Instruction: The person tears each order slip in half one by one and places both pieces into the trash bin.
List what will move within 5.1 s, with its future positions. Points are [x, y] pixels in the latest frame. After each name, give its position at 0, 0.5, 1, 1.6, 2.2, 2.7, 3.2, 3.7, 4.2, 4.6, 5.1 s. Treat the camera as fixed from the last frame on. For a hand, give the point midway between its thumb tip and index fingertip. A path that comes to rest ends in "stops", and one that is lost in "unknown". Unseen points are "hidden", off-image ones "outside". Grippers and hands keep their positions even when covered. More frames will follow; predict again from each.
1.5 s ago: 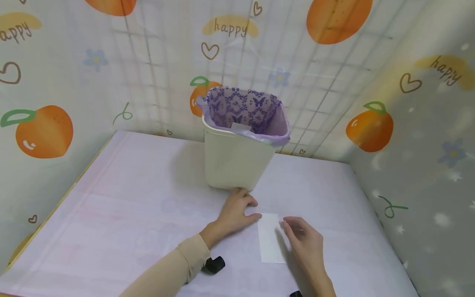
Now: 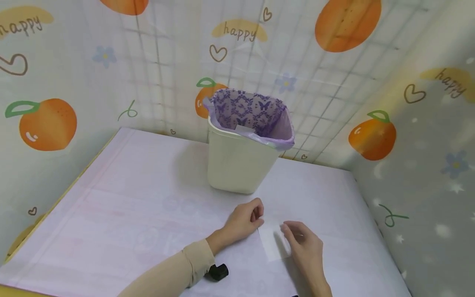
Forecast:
white paper order slip: [274, 239] [275, 229] [278, 224] [276, 227] [254, 230] [238, 220] [234, 224] [233, 229] [233, 231] [233, 230] [235, 222]
left hand: [276, 215] [275, 209] [274, 210] [271, 218] [261, 208] [248, 204] [246, 207] [247, 214] [248, 215] [249, 215] [250, 209]
right hand: [297, 220] [298, 219] [299, 222] [297, 220] [273, 221] [260, 211] [256, 215] [253, 221] [253, 220] [254, 220] [257, 214]

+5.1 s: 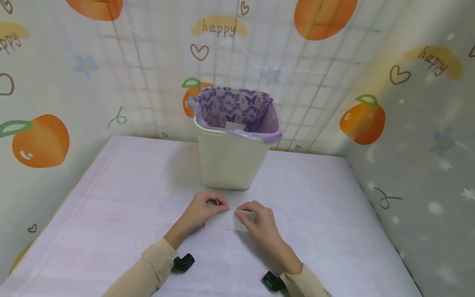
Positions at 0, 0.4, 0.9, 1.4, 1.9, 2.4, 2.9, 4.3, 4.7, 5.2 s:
white paper order slip: [231, 219] [234, 209] [236, 199] [239, 187] [243, 177] [244, 165] [243, 155] [248, 115] [247, 107] [245, 109]
left hand: [244, 205] [247, 197] [249, 187] [250, 175] [254, 163] [254, 153] [255, 142] [262, 102] [261, 95] [260, 95]
right hand: [252, 209] [256, 202] [258, 189] [262, 179] [267, 169] [269, 158] [267, 146] [270, 104] [268, 96] [266, 98]

